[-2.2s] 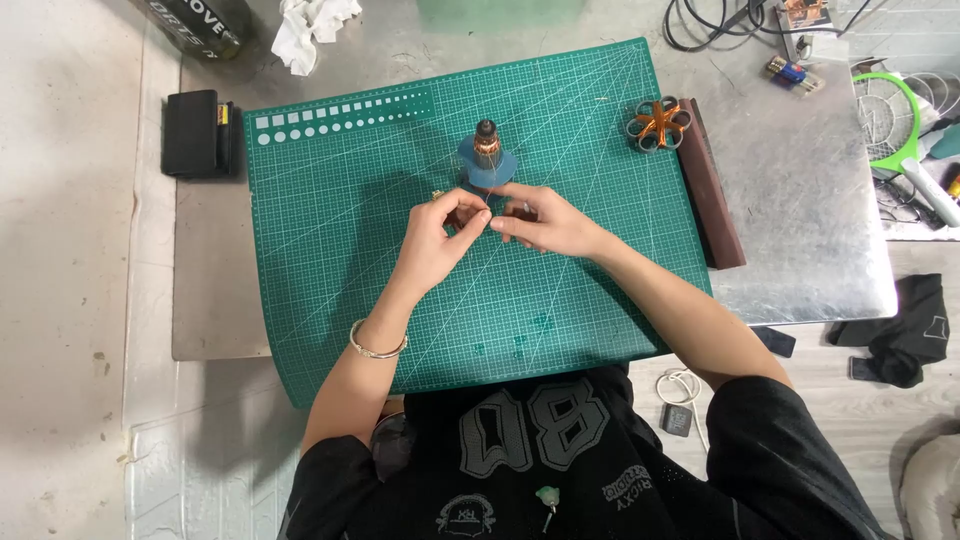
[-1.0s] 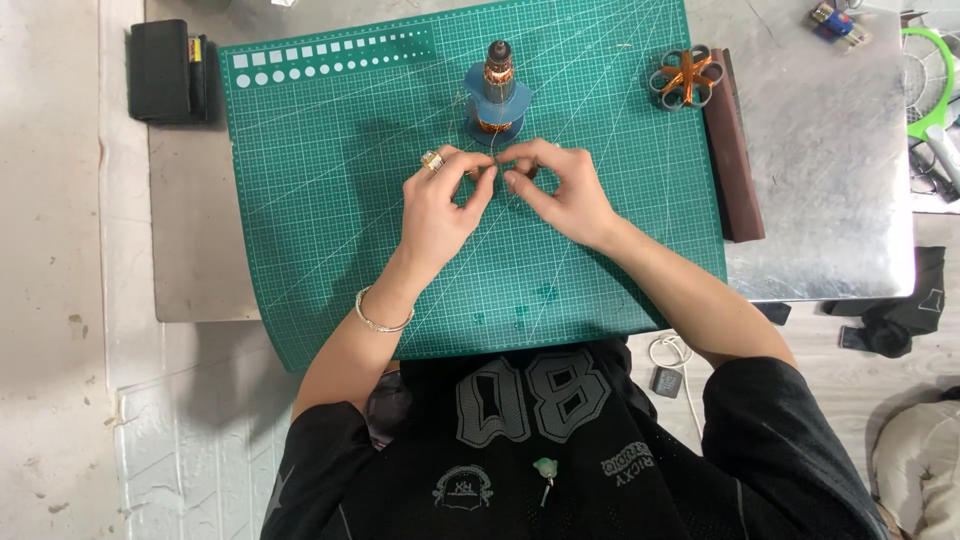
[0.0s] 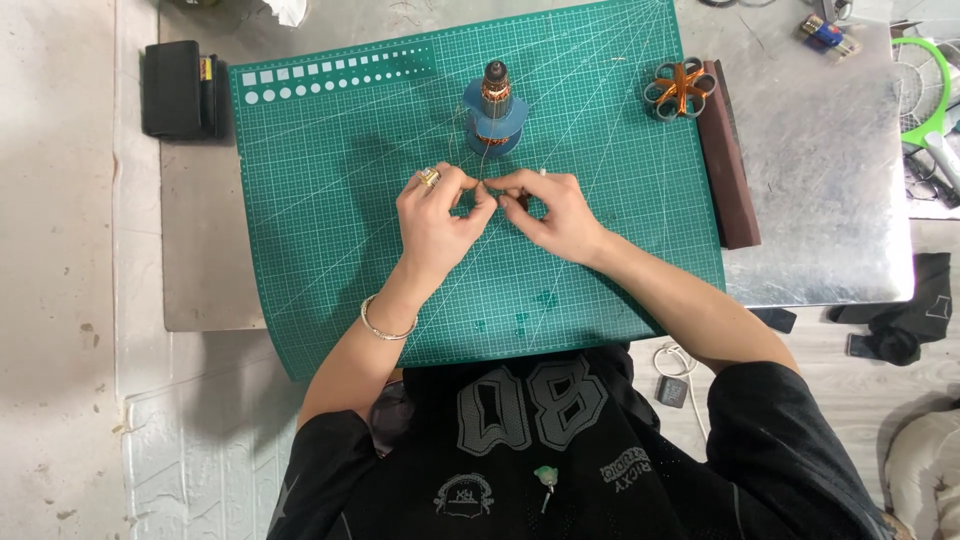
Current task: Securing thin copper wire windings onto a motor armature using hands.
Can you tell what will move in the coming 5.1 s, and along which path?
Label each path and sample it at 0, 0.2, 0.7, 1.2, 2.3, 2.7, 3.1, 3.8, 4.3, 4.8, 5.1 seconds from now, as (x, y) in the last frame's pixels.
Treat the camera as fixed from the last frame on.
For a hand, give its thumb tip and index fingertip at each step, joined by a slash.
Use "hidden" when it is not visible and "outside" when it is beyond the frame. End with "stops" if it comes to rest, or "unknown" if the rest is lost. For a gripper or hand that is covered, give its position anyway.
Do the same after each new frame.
thin copper wire: (483, 180) (488, 176) (495, 173) (495, 175) (495, 177) (496, 176) (497, 178) (495, 178) (501, 183) stops
left hand: (477, 184)/(476, 193) (482, 183)/(484, 188) (493, 179)/(493, 181) (490, 182)/(497, 183) (493, 186)/(499, 184) (492, 185)/(498, 186) (491, 184)/(498, 186) (489, 183)/(496, 185) (496, 193)/(500, 195) stops
right hand: (503, 201)/(489, 188) (507, 198)/(494, 183) (510, 194)/(498, 180) (511, 195)/(499, 182) stops

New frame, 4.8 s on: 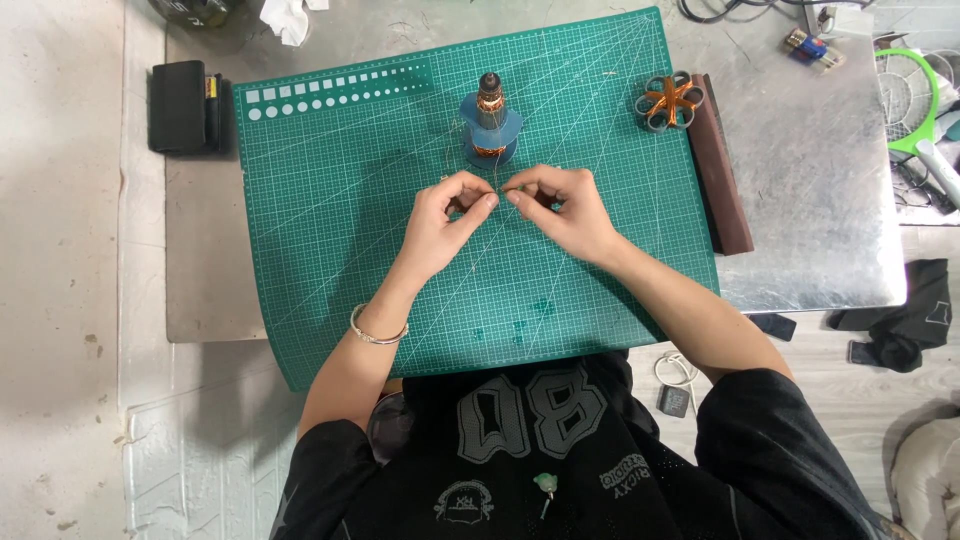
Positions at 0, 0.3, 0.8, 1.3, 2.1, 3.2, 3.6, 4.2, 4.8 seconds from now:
left hand: (495, 198)/(497, 199) (495, 194)/(496, 200) (490, 201)/(496, 204) (481, 188)/(489, 205) (478, 183)/(479, 193) (487, 209)/(499, 218) (503, 215)/(504, 213) (493, 201)/(481, 200) (481, 207)/(494, 215)
right hand: (511, 197)/(502, 190) (510, 197)/(500, 192) (516, 195)/(507, 193) (515, 196)/(506, 194) (514, 200)/(512, 209) (506, 201)/(504, 213) (513, 184)/(505, 189) (515, 199)/(508, 197) (514, 197)/(510, 203)

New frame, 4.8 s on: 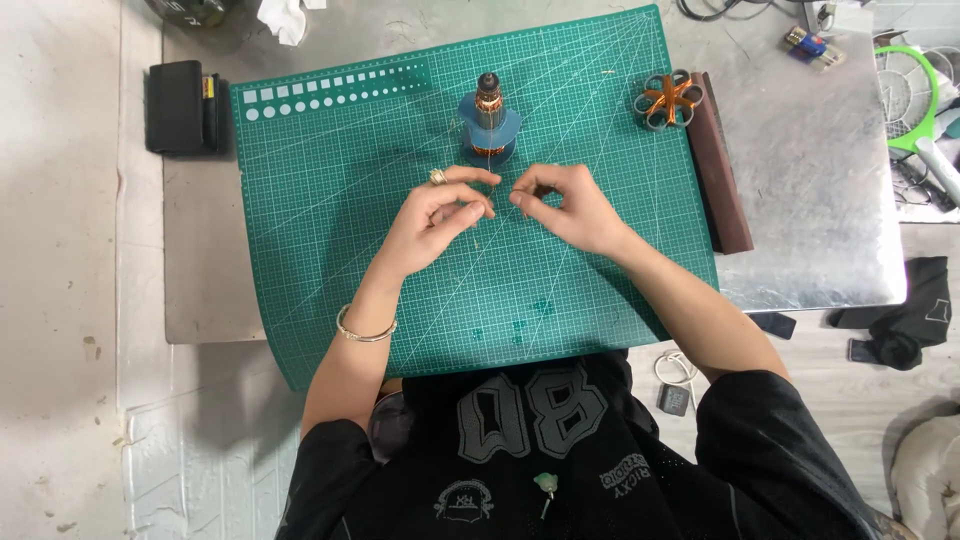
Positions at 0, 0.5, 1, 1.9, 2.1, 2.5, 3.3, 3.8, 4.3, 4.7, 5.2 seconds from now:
left hand: (481, 208)/(494, 215) (502, 219)/(504, 224) (496, 213)/(496, 213) (480, 211)/(488, 229) (488, 219)/(496, 229) (509, 227)/(508, 225) (471, 192)/(487, 182) (480, 210)/(484, 223) (477, 211)/(487, 231) (483, 217)/(490, 227) (494, 203)/(501, 213)
right hand: (515, 197)/(511, 203) (510, 191)/(502, 193) (507, 198)/(501, 207) (507, 203)/(509, 215) (502, 207)/(502, 216) (503, 202)/(494, 207) (544, 182)/(549, 202) (556, 178)/(556, 193) (532, 200)/(510, 208) (524, 205)/(525, 217) (503, 205)/(496, 207)

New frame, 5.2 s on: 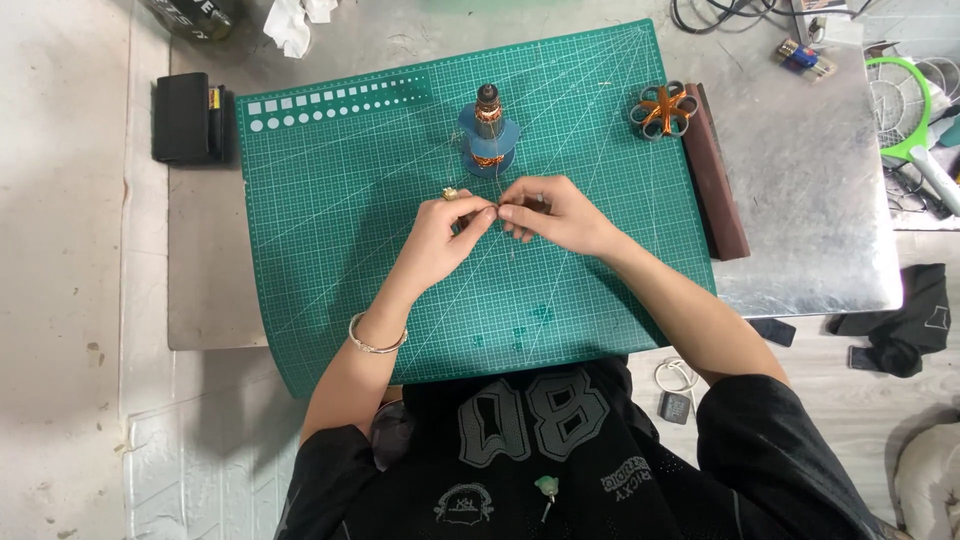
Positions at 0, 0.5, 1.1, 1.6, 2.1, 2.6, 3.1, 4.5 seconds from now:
left hand: (493, 211)/(500, 222) (498, 219)/(499, 225) (478, 202)/(477, 230) (472, 206)/(479, 230) (475, 202)/(486, 205) (484, 208)/(498, 197) (490, 210)/(499, 198) (492, 200)/(498, 201)
right hand: (502, 213)/(496, 215) (503, 205)/(498, 207) (533, 197)/(532, 208) (548, 204)/(540, 211) (553, 210)/(544, 216) (517, 208)/(507, 206) (510, 206)/(502, 208) (511, 189)/(508, 191)

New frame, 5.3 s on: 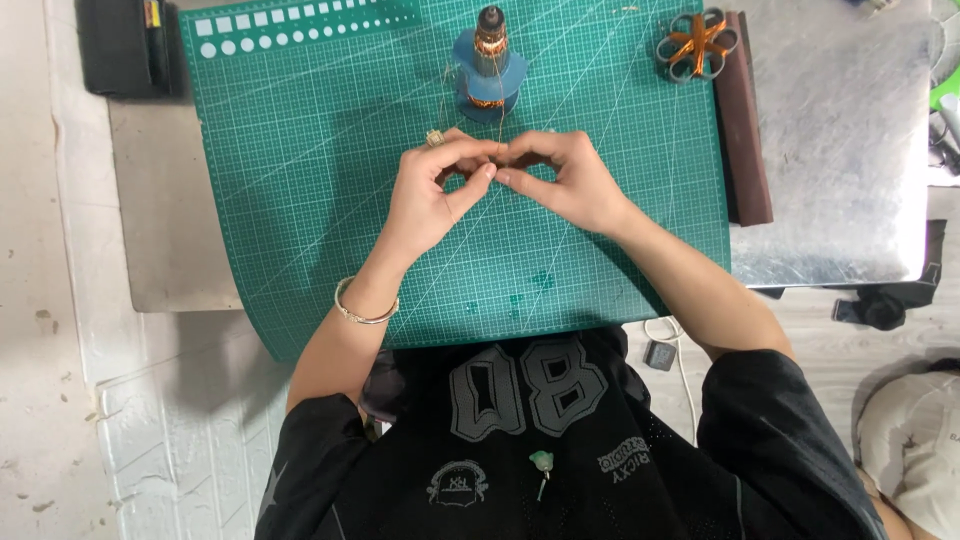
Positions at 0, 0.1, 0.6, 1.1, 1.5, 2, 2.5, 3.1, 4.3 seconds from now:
thin copper wire: (499, 153) (500, 153) (504, 155) (504, 155) (514, 133) (513, 154) stops
left hand: (494, 169)/(504, 150) (492, 167)/(504, 147) (491, 164)/(502, 148) (485, 162)/(492, 156) (463, 153)/(471, 147) (483, 172)/(488, 161) (493, 159)/(494, 152) (495, 158)/(494, 155) (497, 157)/(507, 158)
right hand: (499, 176)/(493, 167) (493, 177)/(482, 160) (509, 169)/(511, 170) (552, 174)/(557, 182) (627, 165)/(629, 173) (593, 181)/(599, 191) (582, 195)/(594, 200) (531, 168)/(531, 171) (504, 175)/(505, 181)

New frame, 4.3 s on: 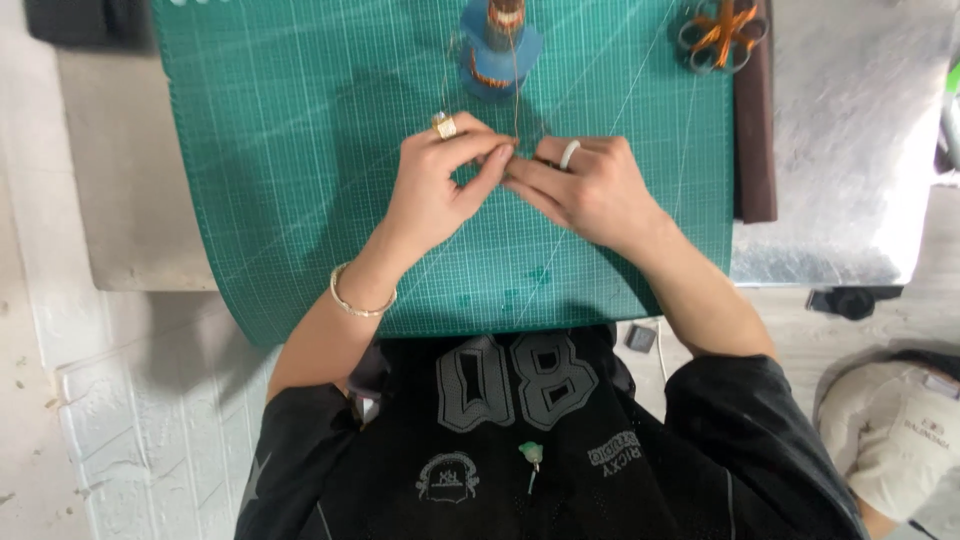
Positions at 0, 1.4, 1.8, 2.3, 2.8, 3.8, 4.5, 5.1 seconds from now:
left hand: (507, 147)/(517, 148) (475, 132)/(484, 132) (494, 137)/(496, 121) (499, 150)/(508, 130) (502, 150)/(493, 124) (495, 150)/(497, 128) (509, 151)/(505, 150) (494, 142)/(494, 151)
right hand: (513, 167)/(513, 173) (537, 147)/(529, 155) (534, 136)/(535, 145) (530, 130)/(513, 118) (519, 140)/(495, 121) (506, 155)/(507, 153) (506, 154)/(508, 154) (535, 146)/(530, 152)

